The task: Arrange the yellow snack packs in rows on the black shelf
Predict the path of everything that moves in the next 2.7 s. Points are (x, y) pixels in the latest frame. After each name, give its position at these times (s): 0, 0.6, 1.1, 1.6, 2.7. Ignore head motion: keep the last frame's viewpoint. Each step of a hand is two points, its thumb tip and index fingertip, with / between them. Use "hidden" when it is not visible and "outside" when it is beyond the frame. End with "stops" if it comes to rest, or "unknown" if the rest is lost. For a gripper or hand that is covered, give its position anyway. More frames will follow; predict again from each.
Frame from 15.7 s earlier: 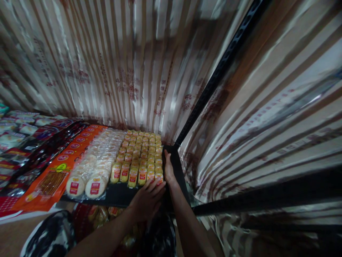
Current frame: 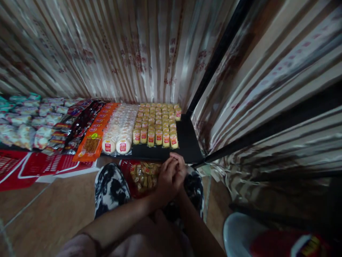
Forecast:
right hand: (174, 163)/(171, 156) (147, 173)/(143, 172) (147, 170)/(143, 168) (146, 171)/(143, 169) (156, 173)/(153, 168)

